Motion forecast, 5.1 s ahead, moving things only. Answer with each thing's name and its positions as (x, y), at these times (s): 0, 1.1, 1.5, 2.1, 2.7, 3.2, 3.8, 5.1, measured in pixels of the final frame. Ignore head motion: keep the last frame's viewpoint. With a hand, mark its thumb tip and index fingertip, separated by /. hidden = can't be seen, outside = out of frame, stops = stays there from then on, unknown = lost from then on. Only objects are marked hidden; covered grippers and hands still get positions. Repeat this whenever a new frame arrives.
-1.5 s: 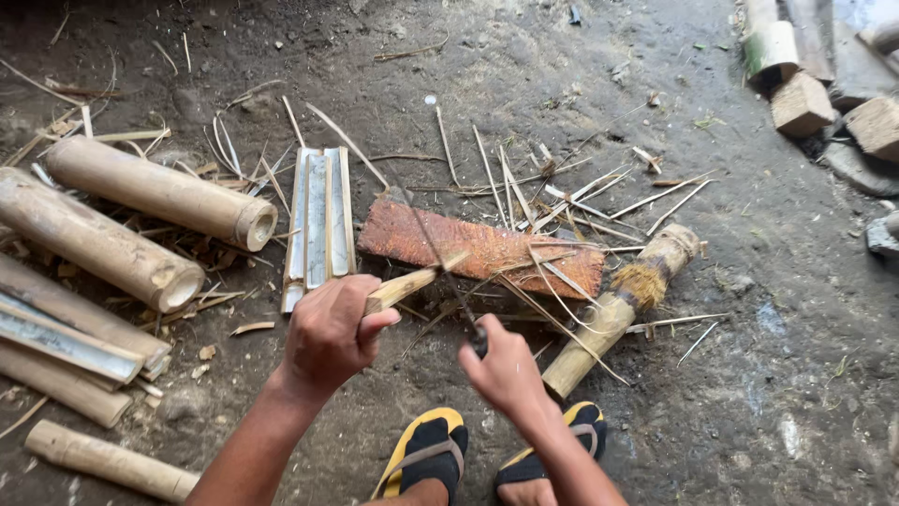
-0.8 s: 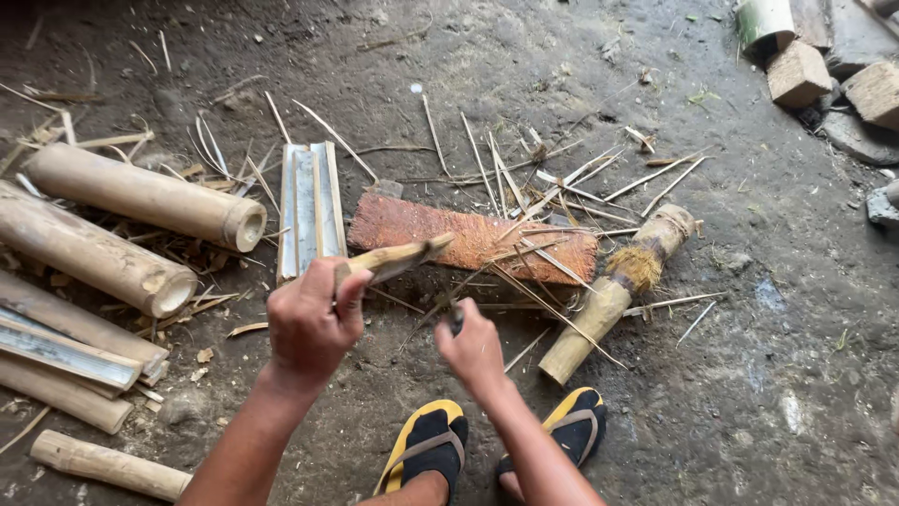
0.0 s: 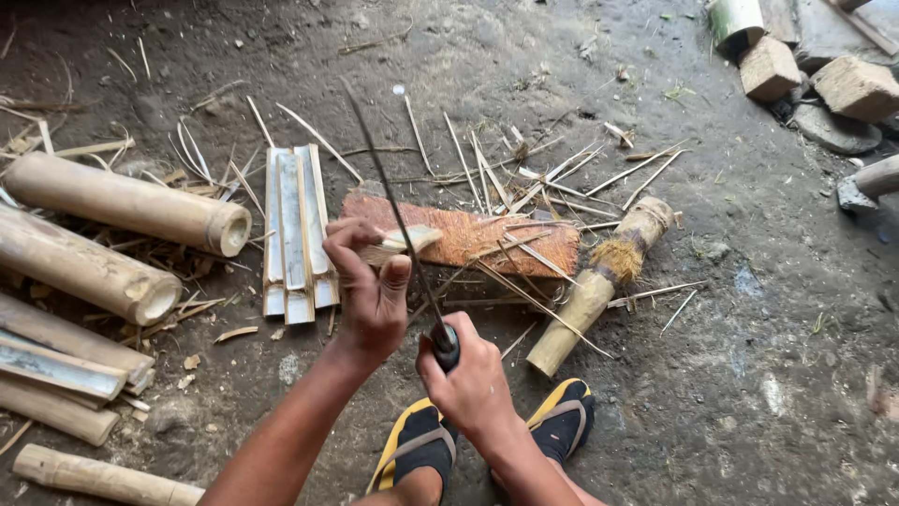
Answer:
machete with black handle: (400, 225) (403, 198) (418, 224) (437, 221) (439, 216) (441, 233) (448, 274) (338, 305)
split bamboo slat: (391, 245) (375, 216) (350, 215) (369, 205) (364, 207) (338, 196) (323, 186) (120, 484)
split bamboo slat: (294, 232) (294, 232) (294, 232) (294, 232) (294, 232) (294, 232) (294, 232) (205, 243)
left hand: (398, 258)/(367, 232) (394, 227)/(364, 211) (391, 225)/(357, 211) (366, 195)/(342, 184) (352, 185)/(329, 187) (314, 167)/(300, 168) (386, 185)/(364, 185) (291, 285)/(270, 281)
right hand: (430, 339)/(444, 331) (436, 320)/(444, 315) (441, 332)/(450, 330) (443, 303)/(456, 302) (442, 302)/(455, 302) (445, 295)/(458, 290) (446, 322)/(456, 328) (348, 355)/(363, 359)

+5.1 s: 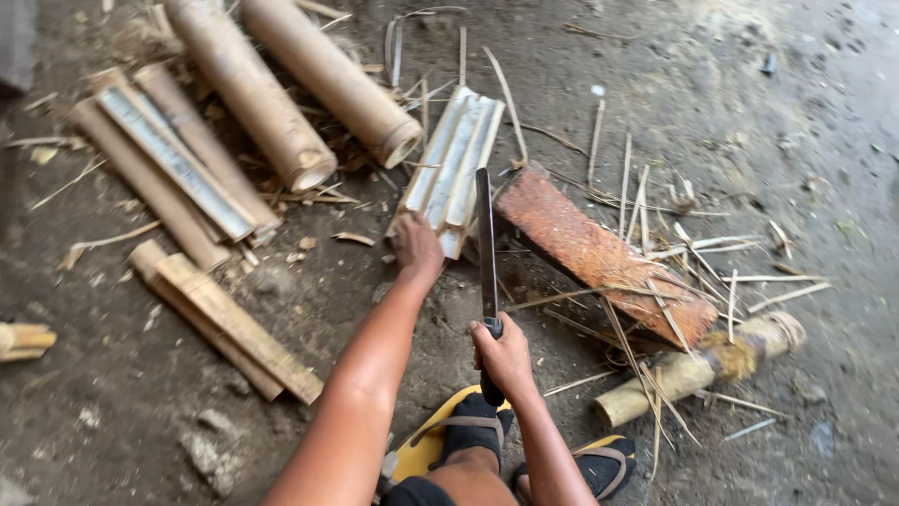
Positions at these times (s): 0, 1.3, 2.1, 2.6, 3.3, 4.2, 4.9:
machete with black handle: (487, 274) (615, 283) (599, 251) (601, 248) (596, 271) (601, 340) (596, 291)
split bamboo slat: (444, 162) (744, 310) (750, 311) (754, 308) (763, 314) (717, 342) (724, 332)
left hand: (427, 222)/(412, 208) (638, 244)/(636, 225) (627, 260)/(624, 244) (638, 254)/(639, 239) (647, 268)/(651, 253) (607, 340)/(608, 325) (609, 334)/(609, 313)
right hand: (473, 322)/(480, 333) (578, 371)/(584, 373) (578, 361)/(588, 354) (571, 354)/(577, 348) (572, 330)/(580, 333) (586, 375)/(598, 369) (587, 358)/(597, 352)

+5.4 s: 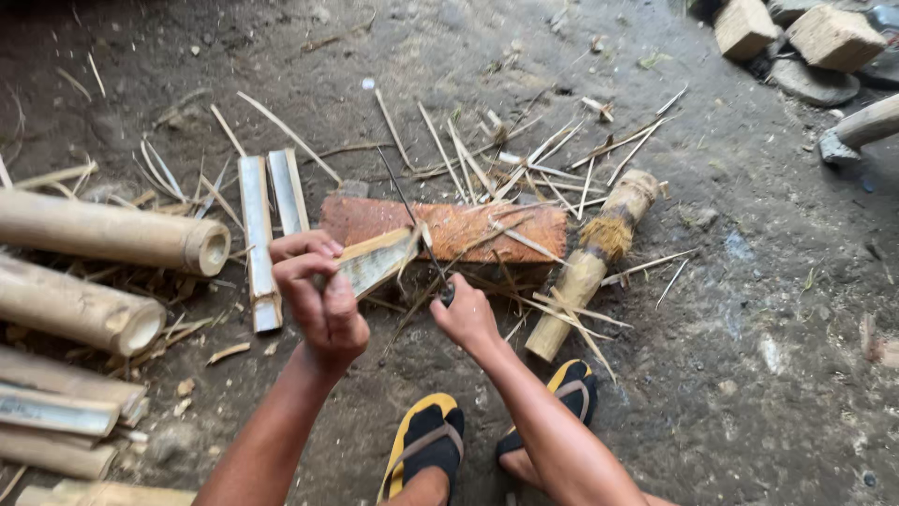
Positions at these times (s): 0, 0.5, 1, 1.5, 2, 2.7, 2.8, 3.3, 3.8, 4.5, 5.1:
machete with black handle: (417, 228) (430, 241) (442, 263) (394, 282) (383, 226) (388, 255) (410, 219) (420, 240) (383, 255) (420, 230) (363, 227)
split bamboo slat: (369, 261) (371, 258) (361, 258) (366, 268) (361, 264) (352, 252) (353, 245) (346, 250) (348, 251) (345, 252) (357, 235)
left hand: (341, 283)/(331, 269) (337, 272)/(323, 250) (359, 284)/(340, 277) (352, 286)/(342, 292) (351, 276)/(340, 286) (338, 243)/(327, 262) (341, 234)/(328, 252) (324, 231)/(317, 251) (330, 248)/(318, 262) (321, 242)/(315, 256) (331, 228)/(323, 254)
right hand: (433, 308)/(445, 300) (450, 299)/(463, 295) (454, 334)/(468, 332) (420, 344)/(427, 325) (416, 326)/(427, 314) (419, 314)/(427, 307) (426, 296)/(437, 293) (436, 296)/(446, 289) (413, 330)/(422, 320) (435, 298)/(448, 290) (415, 324)/(424, 308)

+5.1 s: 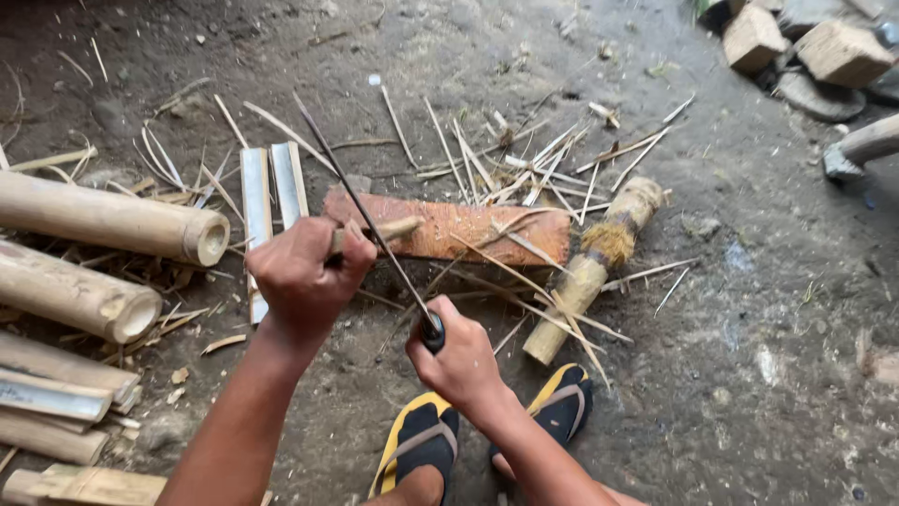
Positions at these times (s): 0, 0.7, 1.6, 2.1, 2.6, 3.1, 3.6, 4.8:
machete with black handle: (372, 228) (423, 264) (447, 296) (410, 226) (398, 231) (386, 203) (421, 214) (381, 235)
split bamboo slat: (368, 236) (351, 222) (380, 227) (381, 256) (368, 250) (355, 219) (366, 205) (352, 229)
left hand: (343, 229)/(333, 254) (317, 200)/(307, 228) (370, 217)/(345, 195) (381, 274)/(351, 251) (383, 261)/(341, 241) (370, 224)/(335, 208) (380, 200)/(341, 183) (346, 221)/(322, 204)
right hand: (421, 326)/(431, 311) (427, 304)/(437, 292) (436, 354)/(451, 354) (423, 338)/(435, 336) (419, 339)/(426, 324) (416, 311)/(428, 303) (433, 301)/(445, 286) (426, 324)/(436, 310)

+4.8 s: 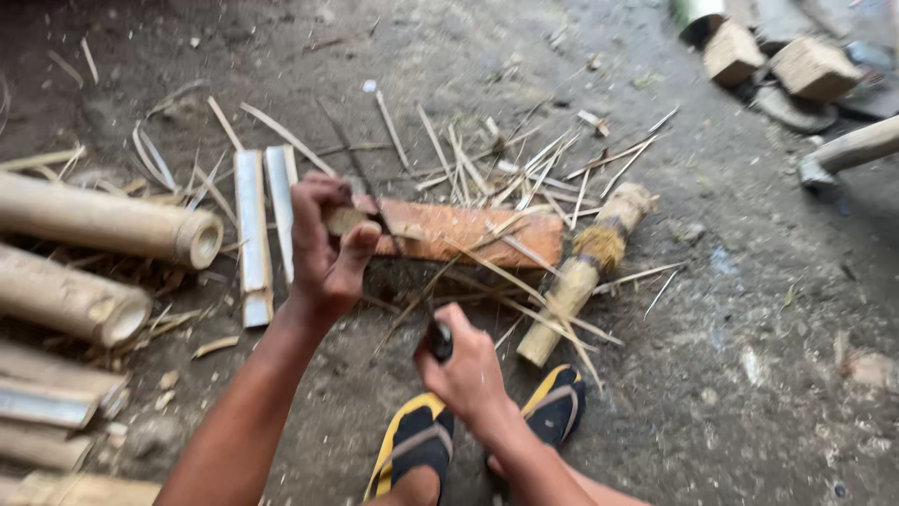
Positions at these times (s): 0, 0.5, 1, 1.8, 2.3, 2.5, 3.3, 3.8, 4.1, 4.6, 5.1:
machete with black handle: (386, 232) (412, 231) (444, 255) (471, 279) (475, 284) (456, 288) (375, 267) (400, 256) (408, 255) (389, 225) (412, 241)
split bamboo slat: (365, 224) (367, 213) (361, 207) (365, 311) (385, 192) (378, 227) (373, 237) (377, 233) (375, 236) (398, 241) (371, 241)
left hand: (361, 215)/(335, 197) (351, 218)/(322, 198) (327, 190)/(305, 176) (394, 247)/(406, 258) (410, 187)/(403, 171) (340, 196)/(332, 184) (316, 217)/(309, 214) (326, 223)/(319, 217) (331, 215)/(325, 215) (377, 243)/(372, 234) (324, 224)/(319, 217)
right hand: (429, 323)/(439, 310) (440, 321)/(451, 306) (445, 316)/(459, 307) (467, 338)/(473, 338) (469, 345)/(482, 334) (450, 350)/(462, 344) (402, 331)/(415, 320) (426, 328)/(438, 322) (428, 309)/(438, 302) (418, 328)/(431, 320) (420, 321)/(435, 318)

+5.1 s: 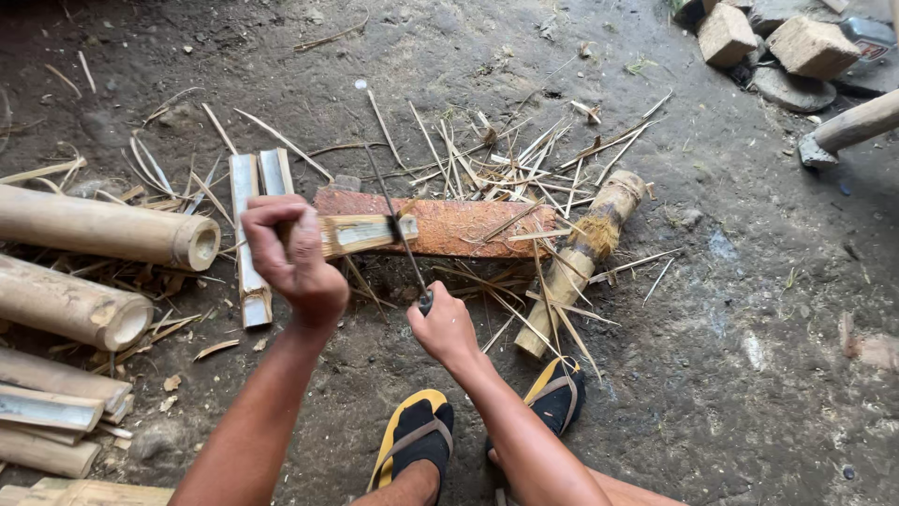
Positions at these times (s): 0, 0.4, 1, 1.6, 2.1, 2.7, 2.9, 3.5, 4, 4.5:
machete with black handle: (400, 232) (425, 231) (424, 314) (371, 252) (365, 260) (431, 223) (371, 258) (437, 279) (445, 248) (446, 251)
split bamboo slat: (354, 233) (356, 231) (387, 281) (392, 267) (387, 260) (378, 268) (379, 262) (376, 278) (372, 270) (372, 263)
left hand: (305, 218)/(299, 211) (309, 226)/(299, 219) (379, 319)/(365, 313) (383, 302)/(365, 293) (367, 283)/(353, 285) (347, 287)/(340, 288) (350, 290)/(340, 289) (349, 302)/(339, 299) (338, 289)/(332, 290) (346, 266)/(337, 281)
right hand: (412, 311)/(427, 308) (422, 293)/(430, 297) (445, 358)/(457, 347) (435, 362)/(440, 342) (440, 329)/(446, 314) (451, 279)/(465, 274) (444, 338)/(452, 326) (454, 331)/(464, 326) (462, 306)/(476, 302) (455, 303)/(464, 296)

